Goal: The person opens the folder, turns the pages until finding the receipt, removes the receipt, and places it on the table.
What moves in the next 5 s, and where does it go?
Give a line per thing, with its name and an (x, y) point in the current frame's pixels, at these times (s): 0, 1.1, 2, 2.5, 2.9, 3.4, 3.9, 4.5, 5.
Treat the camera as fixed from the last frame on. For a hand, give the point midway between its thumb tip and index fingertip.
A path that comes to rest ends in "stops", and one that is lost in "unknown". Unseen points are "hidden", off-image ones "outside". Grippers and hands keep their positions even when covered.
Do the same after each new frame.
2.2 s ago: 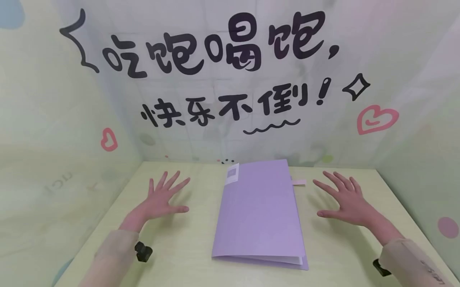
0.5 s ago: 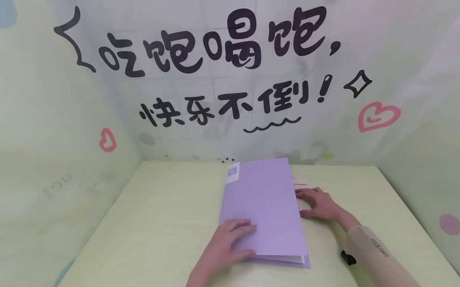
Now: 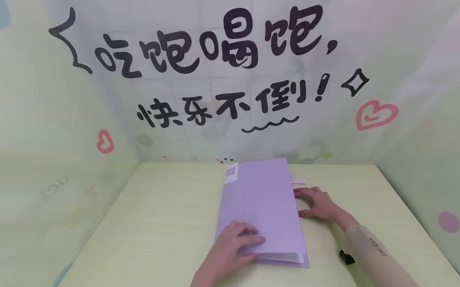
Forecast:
purple clip folder: (259, 210) (250, 215) (220, 210) (218, 211) (217, 211) (219, 214) stops
left hand: (254, 247) (202, 231) (139, 224) (126, 228) (124, 231) (125, 243) (128, 248) (135, 243) (149, 240)

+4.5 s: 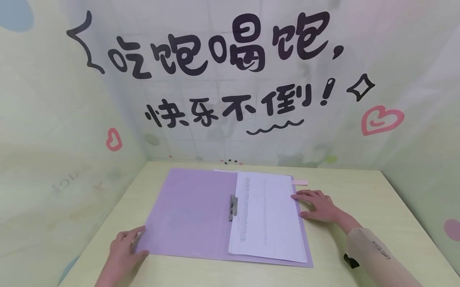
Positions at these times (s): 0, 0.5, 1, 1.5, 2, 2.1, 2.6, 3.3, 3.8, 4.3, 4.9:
left hand: (140, 240) (154, 237) (160, 233) stops
right hand: (289, 205) (290, 205) (290, 205) (289, 200) (285, 178) (284, 178) (283, 184) (284, 184) (283, 184) (283, 184) (283, 178)

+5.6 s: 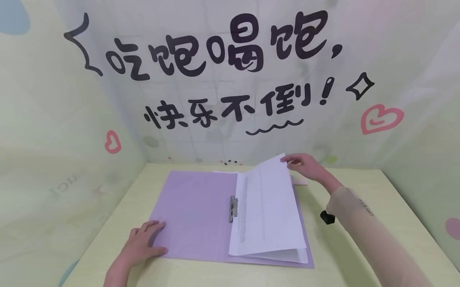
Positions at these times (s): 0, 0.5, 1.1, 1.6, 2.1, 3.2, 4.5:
white printed sheet: (267, 208) (261, 203) (238, 200) (224, 204) (207, 209) (207, 213) (206, 213)
right hand: (278, 163) (258, 151) (227, 146) (206, 152) (191, 168) (191, 188) (197, 192)

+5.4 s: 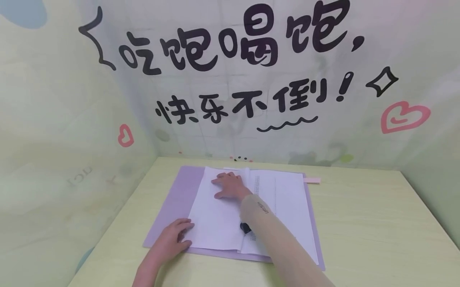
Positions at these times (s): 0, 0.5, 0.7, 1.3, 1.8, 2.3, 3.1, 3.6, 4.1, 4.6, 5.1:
right hand: (207, 188) (224, 175) (240, 171) (273, 168) (288, 173) (293, 181) (294, 184) (294, 185) (293, 185) (295, 182) (295, 180)

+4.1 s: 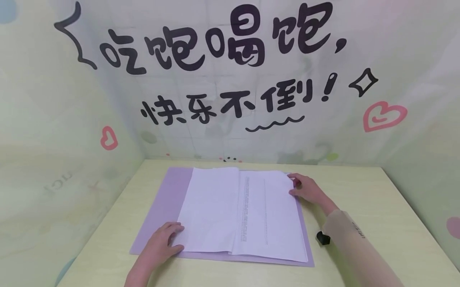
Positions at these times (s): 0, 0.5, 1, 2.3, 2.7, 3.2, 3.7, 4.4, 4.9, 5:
white printed sheet: (268, 214) (269, 212) (269, 211) (268, 207) (266, 205) (258, 205) (245, 207) (228, 205) (210, 207) (206, 208)
right hand: (282, 183) (283, 180) (283, 179) (280, 170) (276, 164) (265, 153) (245, 149) (218, 148) (202, 158) (199, 161)

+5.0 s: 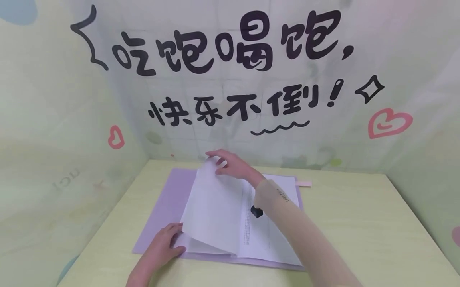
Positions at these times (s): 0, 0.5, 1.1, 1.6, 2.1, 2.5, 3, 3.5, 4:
right hand: (204, 163) (196, 174) (195, 182) (196, 185) (196, 189) (197, 192) stops

